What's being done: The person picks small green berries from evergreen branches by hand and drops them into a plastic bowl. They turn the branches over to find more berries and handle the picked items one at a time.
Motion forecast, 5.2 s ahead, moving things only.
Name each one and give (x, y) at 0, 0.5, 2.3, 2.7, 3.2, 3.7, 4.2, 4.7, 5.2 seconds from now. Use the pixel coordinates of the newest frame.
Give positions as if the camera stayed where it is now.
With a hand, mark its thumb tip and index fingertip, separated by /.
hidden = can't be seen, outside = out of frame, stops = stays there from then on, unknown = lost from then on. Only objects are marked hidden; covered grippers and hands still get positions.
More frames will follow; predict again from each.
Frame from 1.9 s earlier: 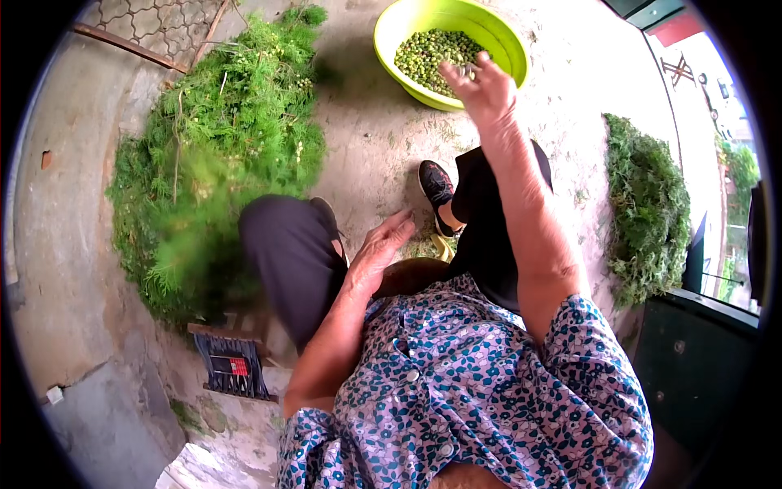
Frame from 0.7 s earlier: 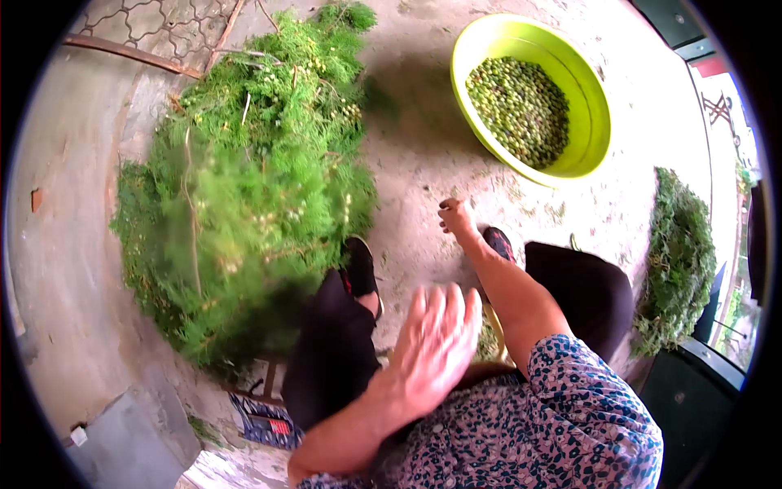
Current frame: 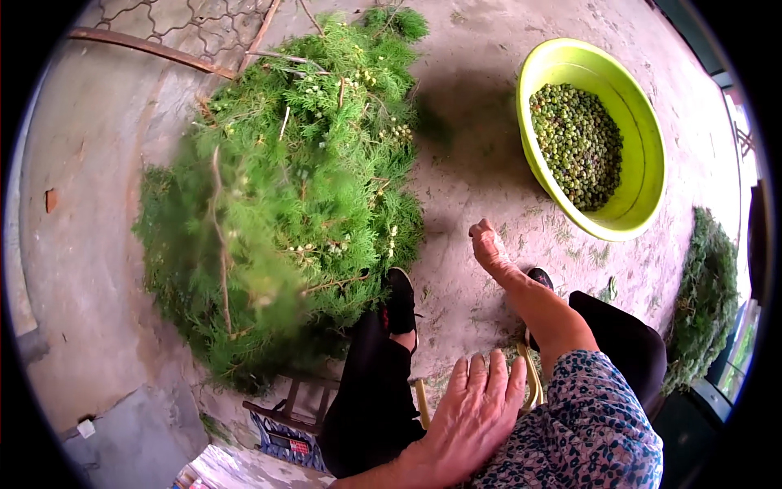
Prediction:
evergreen branch with berries: hidden hidden (431, 234) (444, 309) (483, 347) (482, 335) (459, 350) (466, 356) (472, 347)
left hand: (502, 395)/(512, 356) (514, 370)/(524, 330) (413, 306)/(412, 289) (438, 356)/(427, 324) (473, 389)/(469, 370) (484, 369)/(480, 358) (476, 374)/(472, 361) (476, 375)/(475, 382) (483, 373)/(479, 382)
right hand: (477, 237)/(472, 233) (542, 156)/(548, 140) (445, 370)/(436, 345) (483, 413)/(457, 415) (495, 407)/(498, 399) (531, 415)/(513, 429) (489, 391)/(500, 369) (516, 399)/(510, 388) (523, 361)/(517, 359)

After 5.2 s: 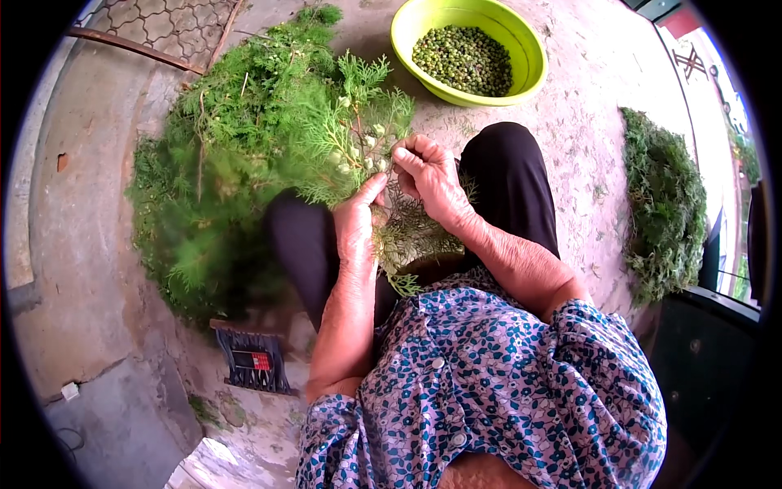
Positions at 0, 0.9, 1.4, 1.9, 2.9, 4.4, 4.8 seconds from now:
left hand: (377, 177)/(379, 189) (372, 174)/(375, 170) (375, 178)/(367, 168) (381, 179)/(371, 170) (370, 178)/(376, 183) stops
right hand: (397, 149)/(395, 153) (392, 173)/(385, 156) (406, 153)/(400, 143) (393, 169)/(387, 159) (409, 148)/(403, 156) (391, 157)/(390, 169) (395, 160)/(390, 162)

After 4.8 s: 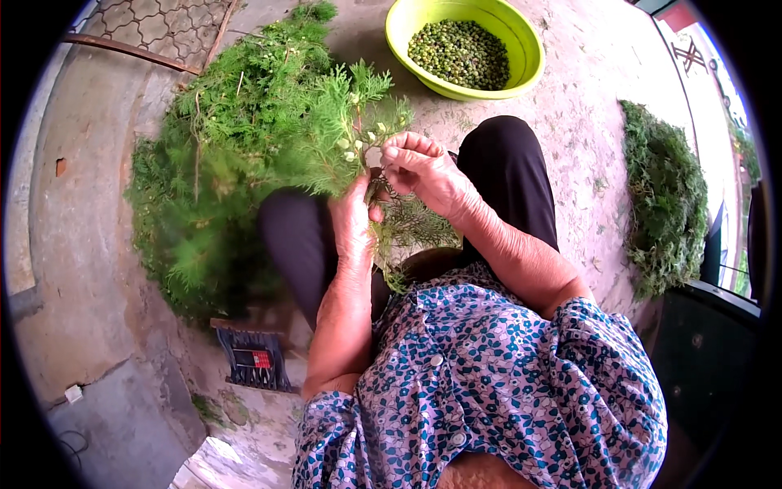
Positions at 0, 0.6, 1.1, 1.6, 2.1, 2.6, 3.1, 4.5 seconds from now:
evergreen branch with berries: (349, 144) (350, 147) (346, 150) (331, 156) (339, 157) (360, 149) stops
handful of small green berries: hidden hidden (417, 144) (411, 151) (404, 159) (412, 151) (419, 144) hidden
left hand: (364, 168)/(374, 168) (369, 166)/(374, 167) (359, 172)/(363, 171) (372, 172)/(357, 161) (355, 170)/(362, 163) (378, 173)/(375, 167) (371, 177)/(371, 174) (376, 180)/(371, 177)
right hand: (390, 149)/(386, 152) (382, 146)/(385, 147) (413, 128)/(402, 135) (381, 163)/(372, 162) (404, 134)/(394, 135) (388, 141)/(384, 131) (417, 118)/(416, 126) (389, 133)/(396, 123)

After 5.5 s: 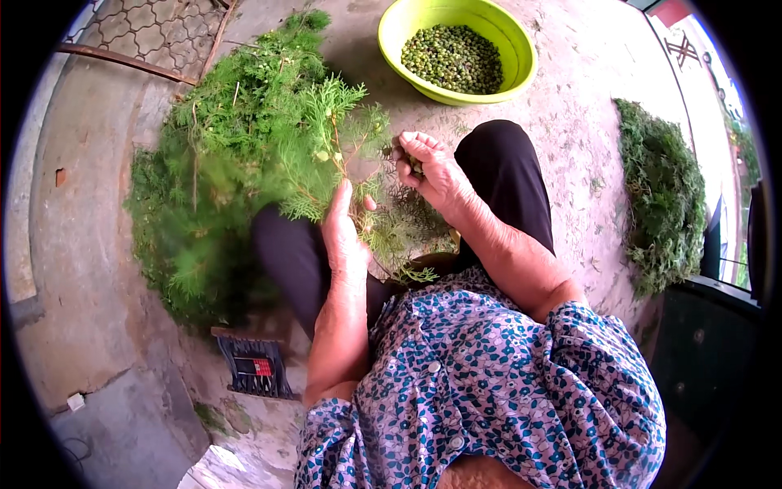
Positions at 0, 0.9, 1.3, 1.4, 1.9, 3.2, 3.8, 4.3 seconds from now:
evergreen branch with berries: (335, 165) (337, 169) (328, 171) (329, 169) (334, 170) (335, 173) (351, 168) (344, 171)
handful of small green berries: (412, 161) (429, 134) (438, 138) (434, 151) (410, 178) (417, 163) (415, 169) (413, 173)
left hand: (344, 181)/(353, 178) (352, 188)/(362, 188) (331, 185)/(341, 188) (328, 186)/(339, 189) (334, 188)/(346, 191) (343, 187)/(353, 187) (364, 188)/(366, 189) (363, 191)/(355, 201)
right hand: (406, 135)/(402, 144) (429, 107)/(421, 113) (435, 109)/(431, 121) (426, 122)/(424, 135) (389, 157)/(383, 153) (406, 138)/(396, 142) (378, 169)/(377, 155) (395, 149)/(395, 148)

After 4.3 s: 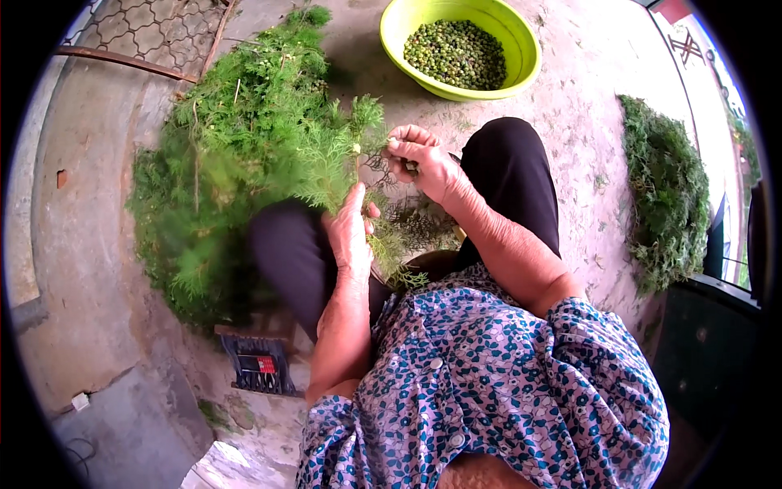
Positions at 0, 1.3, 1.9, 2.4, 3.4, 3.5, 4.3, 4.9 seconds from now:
evergreen branch with berries: (340, 164) (350, 160) (343, 159) (339, 161) (323, 169) (323, 169) (334, 166) (334, 165)
handful of small green berries: (409, 165) (427, 145) (408, 169) (396, 187) (394, 192) (396, 191) (402, 172) (406, 171)
left hand: (358, 184)/(351, 194) (361, 182)/(349, 193) (361, 180)/(354, 187) (359, 179)/(366, 179) (363, 179)/(362, 171) (366, 181)/(361, 173) (381, 195)/(366, 174) (384, 197)/(364, 174)
right hand: (390, 141)/(391, 140) (420, 121)/(414, 125) (396, 138)/(379, 144) (386, 156)/(369, 149) (381, 168)/(367, 158) (382, 164)/(369, 157) (388, 149)/(387, 139) (393, 143)/(390, 139)

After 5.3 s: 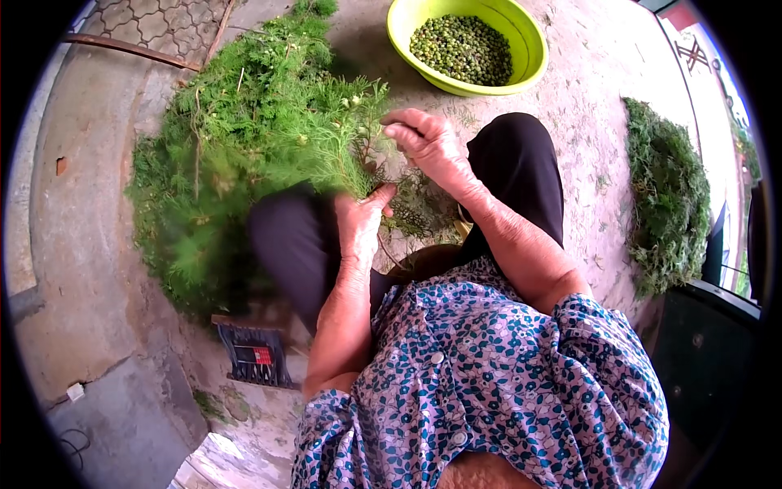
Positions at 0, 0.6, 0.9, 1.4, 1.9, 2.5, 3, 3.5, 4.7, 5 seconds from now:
evergreen branch with berries: (340, 149) (343, 150) (343, 147) (334, 153) (342, 150) (337, 117) (284, 64) (290, 32) (317, 31) (320, 32)
handful of small green berries: (416, 148) (422, 125) (425, 135) (393, 176) (468, 92) hidden hidden hidden hidden hidden
left hand: (393, 187)/(378, 172) (371, 175)/(372, 187) (361, 170)/(366, 167) (366, 169)/(364, 168) (345, 168)/(362, 166) (355, 155)/(362, 143) (307, 83)/(325, 108) (324, 63)/(320, 55) (330, 66)/(324, 54) (340, 58)/(338, 58)
right hand: (388, 130)/(386, 120) (417, 93)/(411, 99) (420, 101)/(410, 110) (384, 149)/(384, 163) (481, 64)/(464, 71) (531, 36)/(524, 33) outside outside outside outside

